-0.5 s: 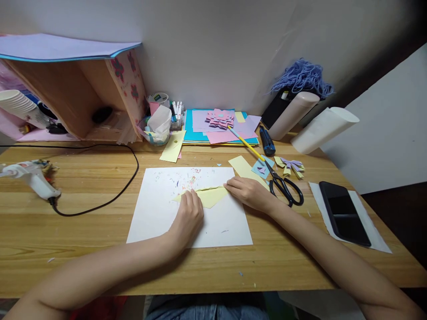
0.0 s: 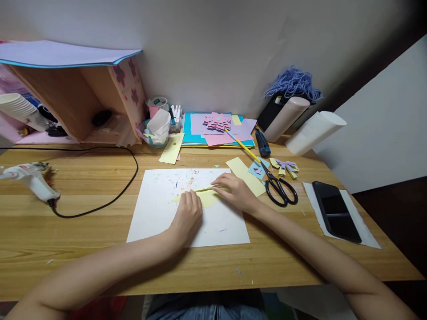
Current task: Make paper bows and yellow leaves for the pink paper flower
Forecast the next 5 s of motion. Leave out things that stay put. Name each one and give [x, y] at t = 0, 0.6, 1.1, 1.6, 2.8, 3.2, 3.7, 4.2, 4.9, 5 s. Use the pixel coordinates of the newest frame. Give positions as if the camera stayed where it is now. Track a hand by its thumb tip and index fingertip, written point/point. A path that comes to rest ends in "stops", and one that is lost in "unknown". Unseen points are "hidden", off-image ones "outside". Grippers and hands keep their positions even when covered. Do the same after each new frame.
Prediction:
yellow pleated paper leaf: [205, 196] [201, 198] [202, 195] [204, 184] [203, 184] [203, 184] [202, 183] [202, 184] [199, 184] [199, 184]
left hand: [193, 204]/[192, 200] [190, 189]/[186, 194] [199, 188]/[199, 191] [198, 188]/[197, 192] [196, 189]/[187, 194] [188, 192]/[179, 195] [182, 195]/[177, 189] stops
right hand: [216, 189]/[212, 188] [206, 190]/[209, 192] [211, 191]/[207, 192] [210, 190]/[208, 192] [217, 188]/[223, 189] [222, 188]/[229, 187] [228, 187]/[235, 184] [231, 186]/[240, 182] [211, 189]/[207, 195] [212, 189]/[210, 195]

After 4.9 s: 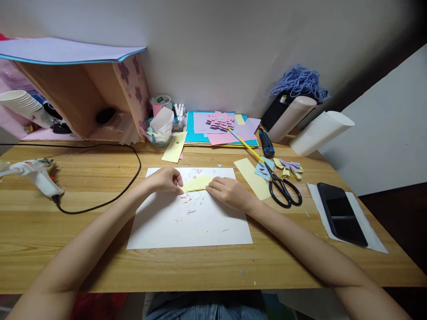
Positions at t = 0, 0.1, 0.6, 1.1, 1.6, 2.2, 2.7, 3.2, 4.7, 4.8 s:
yellow pleated paper leaf: [202, 183] [201, 183] [206, 198] [207, 198] [208, 198] [206, 196] [204, 197] [203, 196] [211, 195] [210, 196]
left hand: [182, 194]/[179, 187] [182, 194]/[179, 187] [205, 190]/[205, 194] [202, 191]/[202, 194] [197, 193]/[198, 198] [198, 203]/[201, 190] [188, 203]/[189, 191] [191, 196]/[178, 192] [207, 205]/[206, 188] [205, 199]/[206, 190]
right hand: [213, 188]/[210, 194] [214, 188]/[212, 194] [212, 190]/[211, 193] [210, 190]/[210, 193] [213, 191]/[213, 195] [213, 193]/[214, 197] [212, 193]/[213, 197] [214, 193]/[212, 195] [217, 190]/[217, 189] [214, 192]/[215, 191]

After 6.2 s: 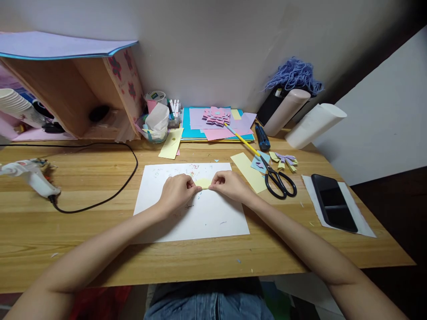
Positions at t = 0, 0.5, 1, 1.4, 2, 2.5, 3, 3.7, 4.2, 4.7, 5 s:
yellow pleated paper leaf: [204, 184] [202, 184] [202, 185] [202, 185] [207, 183] [206, 183] [208, 190] stops
left hand: [201, 187]/[193, 191] [189, 190]/[183, 193] [184, 191]/[172, 189] [175, 191]/[169, 188] [200, 189]/[203, 188] [199, 188]/[198, 190] [202, 188]/[203, 191] [196, 191]/[199, 196] [191, 197]/[192, 201] [184, 205]/[189, 198] [190, 191]/[192, 195]
right hand: [210, 187]/[213, 188] [212, 188]/[220, 186] [222, 187]/[231, 184] [228, 186]/[238, 183] [228, 186]/[237, 184] [213, 188]/[209, 189] [215, 187]/[210, 189] [214, 189]/[209, 191] [218, 194]/[210, 191] [231, 194]/[221, 191] [229, 195]/[222, 192]

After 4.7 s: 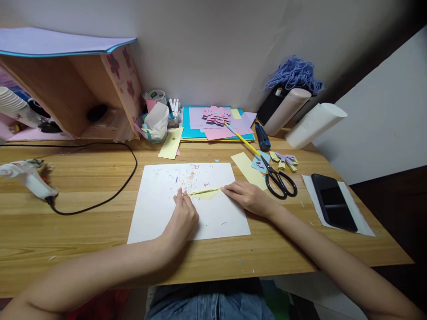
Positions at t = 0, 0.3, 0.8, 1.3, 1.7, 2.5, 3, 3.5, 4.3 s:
yellow pleated paper leaf: [206, 193] [206, 193] [208, 194] [211, 186] [209, 187] [212, 186] [212, 187] [206, 188] [212, 189]
left hand: [185, 206]/[189, 198] [190, 192]/[192, 195] [203, 195]/[203, 195] [202, 188]/[203, 191] [205, 190]/[201, 193] [201, 190]/[197, 189] [197, 192]/[198, 188] [187, 193]/[189, 190] [206, 186]/[206, 189]
right hand: [231, 194]/[222, 191] [230, 195]/[223, 192] [215, 194]/[211, 187] [217, 188]/[215, 190] [218, 189]/[219, 190] [225, 186]/[229, 186] [227, 185]/[227, 182] [217, 191]/[212, 193] [218, 189]/[214, 190]

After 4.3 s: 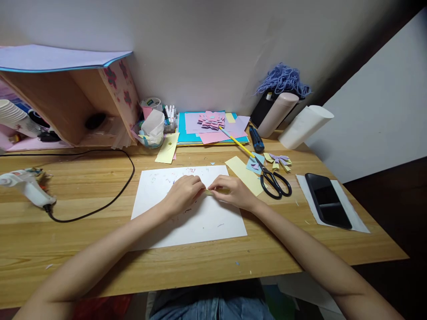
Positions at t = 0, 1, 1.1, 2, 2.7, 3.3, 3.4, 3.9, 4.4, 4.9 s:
yellow pleated paper leaf: [207, 192] [206, 195] [206, 195] [207, 191] [207, 192] [208, 190] [209, 189] [217, 183] [221, 181] [220, 187]
left hand: [202, 189]/[202, 191] [199, 195]/[197, 200] [198, 199]/[196, 204] [198, 190]/[201, 193] [205, 193]/[203, 195] [203, 191]/[206, 192] [205, 191]/[207, 192] [215, 184]/[213, 184] [220, 174]/[217, 186] [220, 186]/[217, 194]
right hand: [214, 192]/[210, 192] [213, 196]/[212, 199] [214, 199]/[212, 200] [215, 190]/[213, 194] [211, 192]/[212, 193] [213, 191]/[216, 189] [213, 190]/[215, 191] [220, 182]/[220, 183] [231, 185]/[224, 184] [225, 191]/[222, 192]

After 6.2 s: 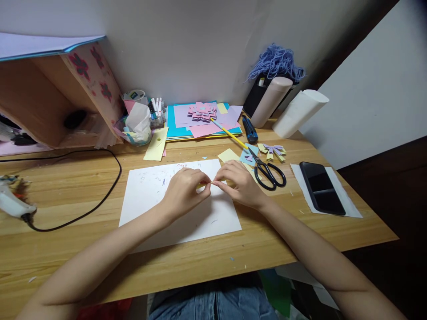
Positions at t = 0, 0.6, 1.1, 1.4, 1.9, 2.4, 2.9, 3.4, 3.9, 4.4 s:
yellow pleated paper leaf: [209, 183] [212, 183] [210, 169] [207, 173] [209, 177] [209, 182] [206, 188] [207, 185] [212, 179] [213, 188]
left hand: [209, 184]/[210, 186] [212, 183]/[210, 187] [212, 175]/[213, 172] [211, 178]/[210, 176] [208, 173]/[210, 175] [209, 178]/[211, 180] [209, 183]/[208, 186] [211, 185]/[213, 183] [216, 177]/[214, 180] [213, 184]/[213, 184]
right hand: [215, 183]/[218, 183] [216, 184]/[216, 185] [224, 172]/[220, 172] [217, 178]/[214, 177] [208, 184]/[209, 186] [208, 189]/[206, 192] [216, 184]/[212, 176] [216, 185]/[213, 184] [214, 180]/[216, 186] [219, 188]/[212, 187]

